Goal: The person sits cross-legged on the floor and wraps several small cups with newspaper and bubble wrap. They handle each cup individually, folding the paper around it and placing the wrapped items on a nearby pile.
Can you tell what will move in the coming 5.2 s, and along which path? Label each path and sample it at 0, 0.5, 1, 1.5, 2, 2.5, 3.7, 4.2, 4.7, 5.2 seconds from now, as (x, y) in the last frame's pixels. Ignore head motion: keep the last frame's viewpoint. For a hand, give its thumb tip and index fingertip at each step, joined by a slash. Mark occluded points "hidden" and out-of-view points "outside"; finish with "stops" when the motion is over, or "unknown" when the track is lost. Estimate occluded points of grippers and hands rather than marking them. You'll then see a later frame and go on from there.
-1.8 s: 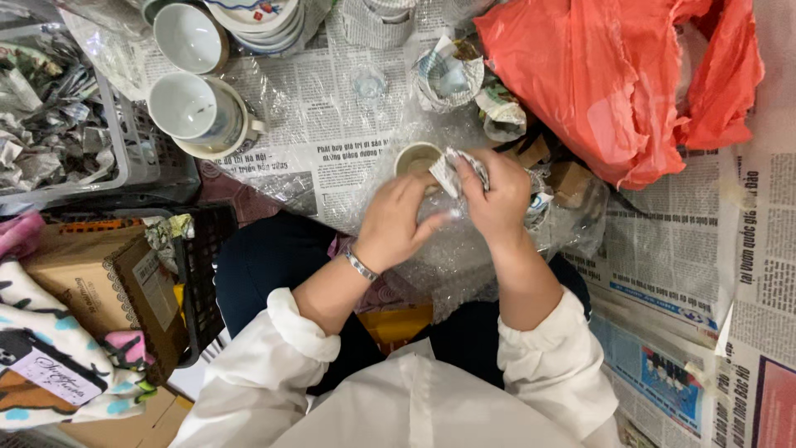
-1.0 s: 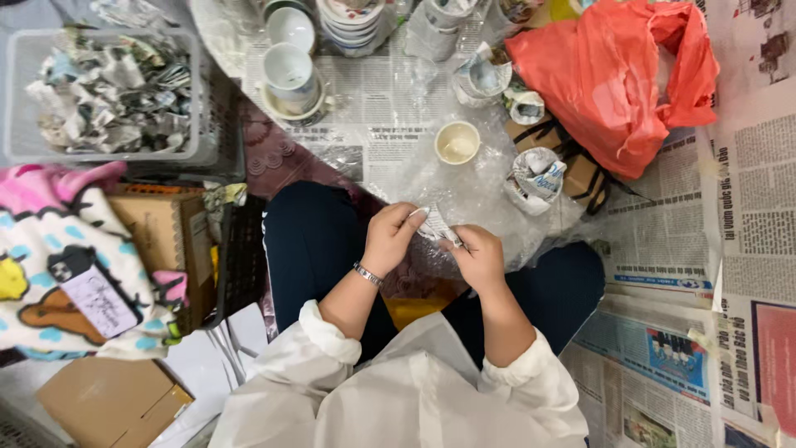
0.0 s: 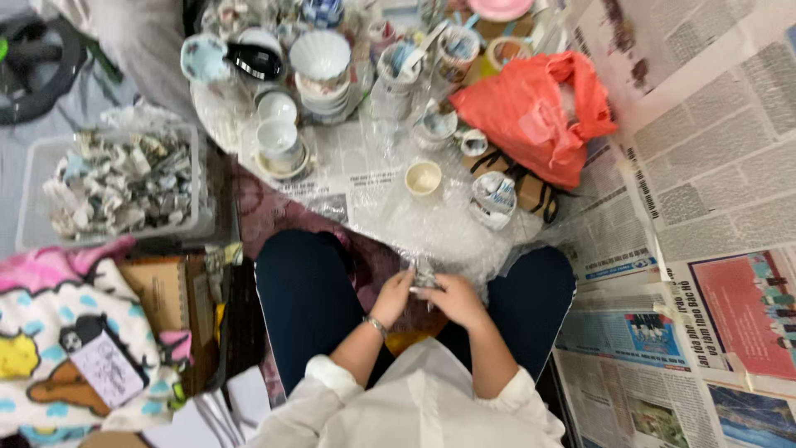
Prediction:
newspaper sheet: (423, 276) (426, 284) (436, 288) (423, 238) (453, 222) (413, 216) (431, 225) (429, 222) (420, 229) (418, 223)
left hand: (410, 271)/(418, 275) (414, 288)/(414, 274) (420, 296)/(419, 277) (400, 240)/(401, 240) (382, 213)/(389, 209) (407, 227)/(408, 221) (394, 228)/(402, 227) (382, 220)/(389, 219) (387, 219)/(388, 214) (397, 212)/(396, 208)
right hand: (420, 289)/(423, 291) (440, 299)/(445, 298) (440, 292)/(444, 276) (448, 258)/(448, 251) (450, 238)/(461, 239) (434, 239)/(432, 233) (459, 237)/(445, 245) (475, 232)/(458, 222) (436, 245)/(432, 242) (438, 246)/(436, 247)

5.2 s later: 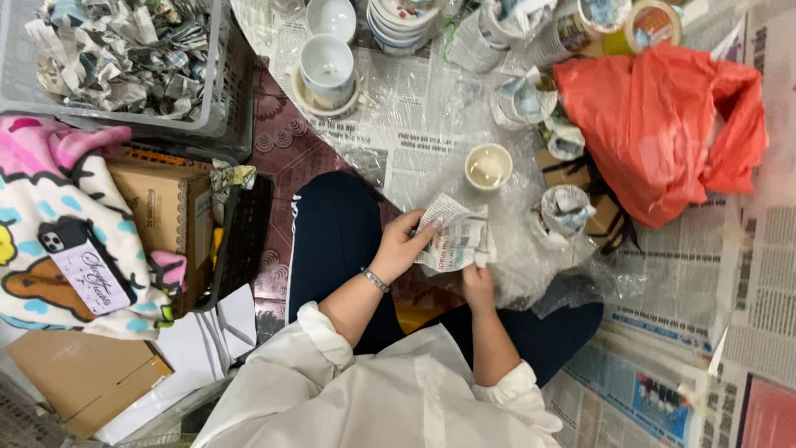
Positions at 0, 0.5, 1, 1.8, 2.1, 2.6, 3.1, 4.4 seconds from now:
newspaper sheet: (453, 235) (453, 245) (455, 243) (434, 237) (441, 210) (436, 238) (385, 234) (389, 224)
left hand: (434, 231)/(434, 221) (442, 210)/(442, 208) (445, 210)/(440, 207) (403, 208)/(406, 206) (417, 198)/(423, 192) (366, 245)/(382, 242) (309, 245)/(331, 218) (389, 289)/(370, 236)
right hand: (466, 258)/(463, 255) (462, 266)/(458, 261) (459, 267)/(456, 259) (473, 265)/(476, 259) (494, 268)/(525, 253) (461, 270)/(509, 232) (454, 298)/(466, 269) (479, 230)/(493, 196)

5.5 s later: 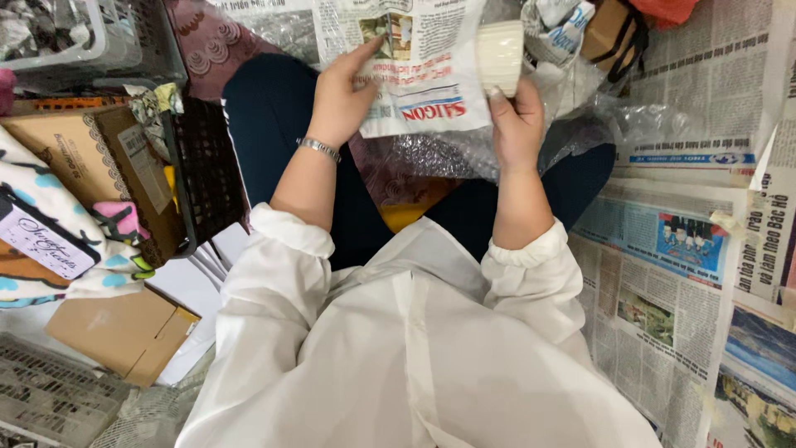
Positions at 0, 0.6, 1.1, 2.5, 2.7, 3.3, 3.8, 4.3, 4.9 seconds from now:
newspaper sheet: (404, 62) (436, 45) (414, 56) outside outside (419, 10) (416, 23) (437, 39) (449, 40)
cream ribbed cup: (500, 57) (454, 110) (472, 127) (426, 71) (414, 65) (423, 78) (426, 80) hidden hidden
left hand: (379, 81)/(378, 33) (381, 85)/(407, 46) (371, 86)/(366, 34) (408, 115)/(440, 63) (410, 100)/(428, 44) (418, 85)/(426, 56) (421, 121)/(435, 81) (424, 103)/(430, 34) (433, 95)/(427, 24)
right hand: (495, 90)/(495, 73) (482, 139)/(470, 102) (488, 151)/(475, 98) (438, 108)/(445, 90) (438, 130)/(446, 91) (443, 102)/(448, 101) (453, 89)/(456, 85) (437, 119)/(448, 75) (424, 132)/(437, 52)

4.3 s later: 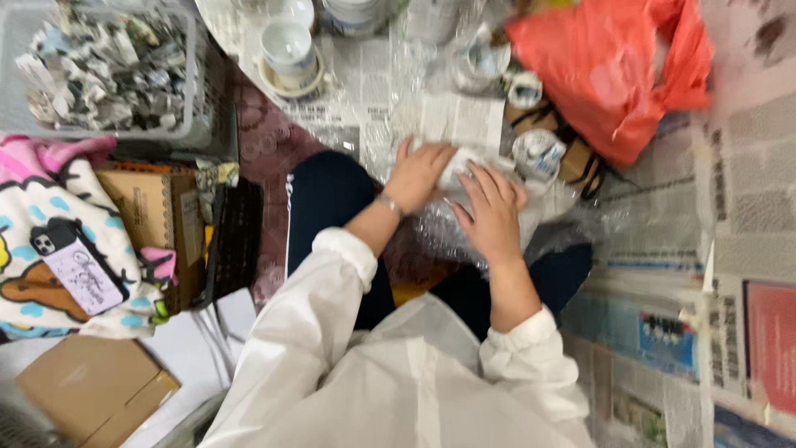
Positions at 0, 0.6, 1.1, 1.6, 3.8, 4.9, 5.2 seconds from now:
newspaper sheet: (460, 149) (469, 151) (444, 135) (438, 133) (420, 113) (449, 210) (458, 238)
left hand: (446, 194)/(455, 146) (453, 188)/(453, 139) (432, 173)/(420, 134) (437, 168)/(428, 137) (422, 143)/(414, 124) (460, 253)/(435, 186) (453, 280)/(460, 219)
right hand: (457, 205)/(468, 174) (444, 215)/(460, 158) (443, 173)/(456, 102) (446, 170)/(443, 128) (450, 142)/(456, 111) (479, 232)/(454, 208) (468, 244)/(458, 190)

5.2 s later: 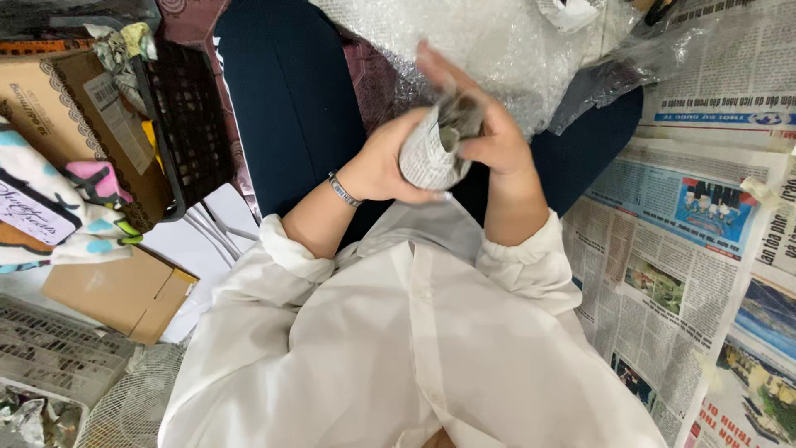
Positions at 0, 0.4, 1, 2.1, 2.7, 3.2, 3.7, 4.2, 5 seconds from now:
newspaper sheet: (439, 143) (434, 148) (425, 124) (403, 131) (409, 132) (404, 121) (498, 75) (470, 61) (457, 16)
cream ribbed cup: hidden hidden hidden hidden hidden hidden (487, 79) (464, 67) (448, 15)
left hand: (436, 197)/(441, 112) (434, 200)/(443, 130) (439, 155)/(417, 81) (446, 154)/(450, 101) (440, 167)/(457, 110) (438, 135)/(451, 99) (478, 183)/(474, 155) (496, 96)/outside (455, 61)/outside
right hand: (451, 154)/(435, 70) (441, 148)/(424, 112) (418, 129)/(416, 104) (440, 117)/(468, 65) (474, 108)/(463, 70) (427, 153)/(470, 71) (549, 76)/(515, 44) (548, 22)/outside outside

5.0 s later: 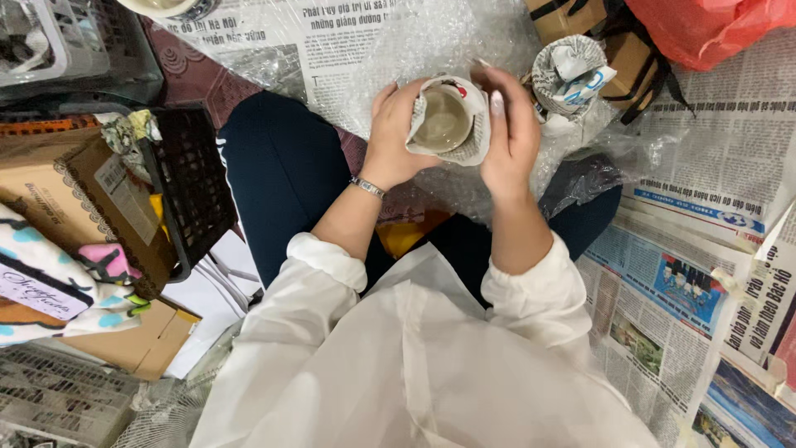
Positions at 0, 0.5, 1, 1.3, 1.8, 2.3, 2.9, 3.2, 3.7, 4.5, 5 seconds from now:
newspaper sheet: (450, 122) (437, 112) (440, 113) (440, 113) (442, 109) (445, 109) (445, 110) (446, 109) (441, 100) (451, 97) (446, 118)
left hand: (448, 154)/(428, 84) (453, 152)/(430, 81) (446, 149)/(427, 80) (454, 148)/(432, 82) (451, 144)/(433, 79) (449, 137)/(432, 79) (451, 148)/(451, 97) (450, 147)/(450, 106) (451, 142)/(438, 81) (441, 121)/(439, 80) (457, 145)/(439, 85)
right hand: (494, 99)/(488, 71) (458, 124)/(461, 96) (436, 173)/(440, 130) (446, 141)/(444, 119) (426, 166)/(442, 132) (433, 159)/(444, 145) (431, 148)/(457, 131) (429, 151)/(449, 132) (426, 139)/(434, 137) (393, 142)/(421, 135) (456, 106)/(467, 90)

